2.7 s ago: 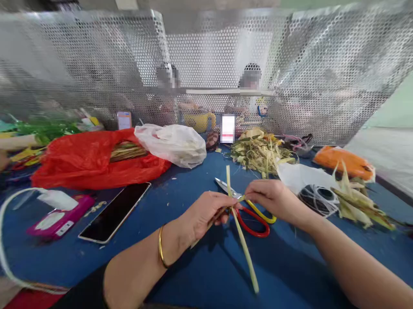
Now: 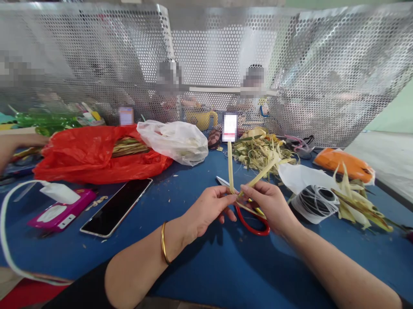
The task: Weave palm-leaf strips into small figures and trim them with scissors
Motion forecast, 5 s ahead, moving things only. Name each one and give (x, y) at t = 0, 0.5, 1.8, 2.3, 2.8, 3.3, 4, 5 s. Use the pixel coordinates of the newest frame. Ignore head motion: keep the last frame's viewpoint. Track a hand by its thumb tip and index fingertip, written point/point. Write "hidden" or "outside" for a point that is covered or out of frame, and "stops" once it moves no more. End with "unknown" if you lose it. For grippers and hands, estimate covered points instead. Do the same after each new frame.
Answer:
partly woven palm-leaf strips: (235, 197) (233, 200) (237, 209) (234, 204) (226, 193) (225, 189) (228, 196) (233, 190)
left hand: (243, 196)/(244, 197) (243, 194)/(240, 201) (248, 212)/(245, 218) (242, 205)/(242, 211) (236, 192)/(236, 193) (225, 179)/(233, 186) (239, 192)/(236, 194) (227, 192)/(238, 186)
right hand: (241, 185)/(243, 195) (238, 188)/(244, 201) (241, 184)/(240, 196) (248, 192)/(247, 201) (238, 211)/(231, 210) (235, 214)/(227, 213) (225, 228)/(224, 231) (235, 206)/(229, 204)

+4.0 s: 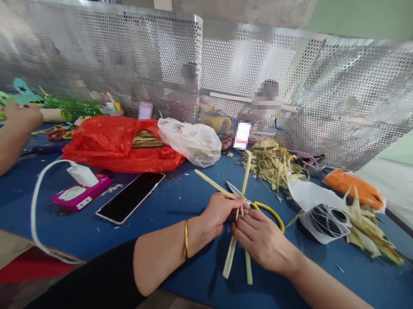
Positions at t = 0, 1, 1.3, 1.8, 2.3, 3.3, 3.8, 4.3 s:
partly woven palm-leaf strips: (241, 203) (245, 198) (253, 195) (255, 201) (248, 202) (242, 205) (237, 199) (249, 216)
left hand: (252, 200)/(248, 202) (239, 199)/(250, 195) (242, 200)/(258, 193) (252, 192)/(258, 209) (254, 199)/(252, 205) (254, 205)/(249, 213) (245, 197)/(247, 200) (266, 234)/(263, 241)
right hand: (237, 233)/(234, 237) (248, 213)/(240, 211) (265, 208)/(258, 206) (268, 206)/(262, 206) (254, 219)/(247, 218) (259, 202)/(258, 210) (251, 214)/(253, 224) (239, 205)/(244, 212)

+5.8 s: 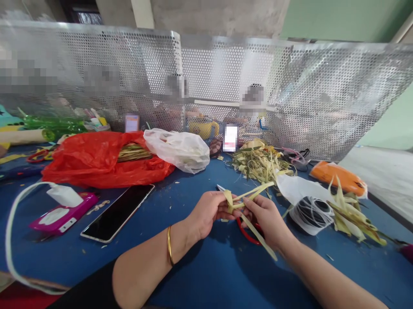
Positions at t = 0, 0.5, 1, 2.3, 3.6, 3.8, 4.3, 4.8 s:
partly woven palm-leaf strips: (230, 203) (220, 190) (234, 200) (234, 199) (234, 202) (233, 200) (231, 197) (236, 202)
left hand: (232, 196)/(241, 200) (230, 191)/(229, 189) (243, 204)/(245, 204) (240, 203)/(237, 201) (242, 211)/(237, 204) (239, 208)/(234, 201) (236, 202)/(231, 196) (242, 210)/(241, 206)
right hand: (241, 196)/(244, 205) (237, 204)/(239, 203) (247, 199)/(242, 203) (245, 210)/(238, 213) (242, 199)/(240, 207) (248, 195)/(243, 195) (249, 202)/(248, 210) (244, 204)/(244, 202)

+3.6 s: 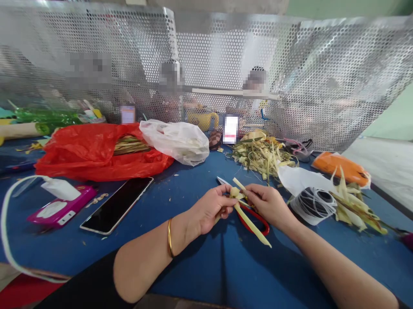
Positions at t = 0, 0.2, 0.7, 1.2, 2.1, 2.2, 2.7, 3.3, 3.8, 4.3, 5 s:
partly woven palm-leaf strips: (235, 194) (233, 192) (232, 189) (237, 194) (250, 222) (249, 221) (252, 224) (248, 217) (233, 193) (228, 188) (233, 192)
left hand: (242, 203)/(238, 195) (239, 200)/(234, 193) (237, 194)/(232, 188) (243, 202)/(241, 198) (250, 235)/(252, 238) (252, 234)/(251, 237) (256, 236)/(256, 245) (258, 225)/(256, 232) (245, 200)/(241, 205) (243, 192)/(236, 197) (238, 192)/(237, 193)
right hand: (243, 191)/(240, 198) (248, 186)/(244, 187) (249, 193)/(249, 202) (245, 196)/(245, 194) (241, 192)/(247, 200) (245, 189)/(248, 196) (237, 200)/(247, 208) (257, 176)/(254, 182) (247, 191)/(246, 197) (229, 216)/(224, 213) (230, 230)/(224, 238)

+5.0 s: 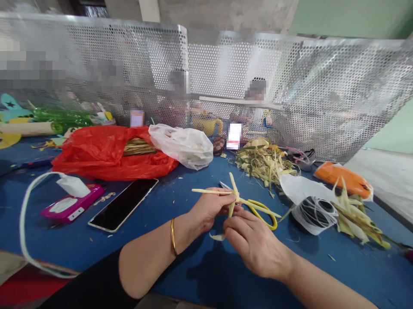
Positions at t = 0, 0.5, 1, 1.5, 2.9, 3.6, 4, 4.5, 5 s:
partly woven palm-leaf strips: (236, 197) (233, 191) (232, 195) (242, 209) (247, 221) (238, 209) (238, 205) (237, 200) (234, 196)
left hand: (240, 197)/(240, 198) (234, 188)/(235, 187) (237, 192)/(233, 193) (251, 208)/(245, 216) (254, 226)/(249, 240) (247, 197)/(251, 219) (247, 203)/(245, 210) (245, 204)/(245, 201) (243, 200)/(243, 198)
right hand: (233, 233)/(227, 242) (235, 211)/(236, 198) (250, 203)/(252, 217) (250, 191)/(247, 200) (243, 199)/(248, 208) (251, 202)/(247, 207) (254, 194)/(249, 192) (232, 222)/(235, 228) (235, 217)/(230, 207)

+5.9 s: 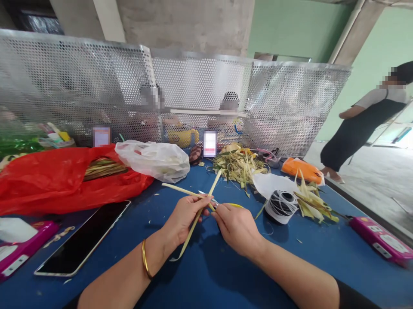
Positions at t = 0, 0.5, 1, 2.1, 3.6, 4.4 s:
partly woven palm-leaf strips: (208, 200) (212, 208) (215, 217) (212, 213) (212, 205) (216, 204)
left hand: (216, 199)/(215, 201) (221, 207)/(219, 208) (224, 217)/(219, 226) (222, 212)/(219, 223) (219, 200)/(218, 204) (220, 204)/(220, 202)
right hand: (215, 213)/(217, 220) (222, 194)/(221, 199) (222, 195)/(223, 206) (218, 206)/(216, 209) (219, 216)/(215, 222) (232, 196)/(228, 204)

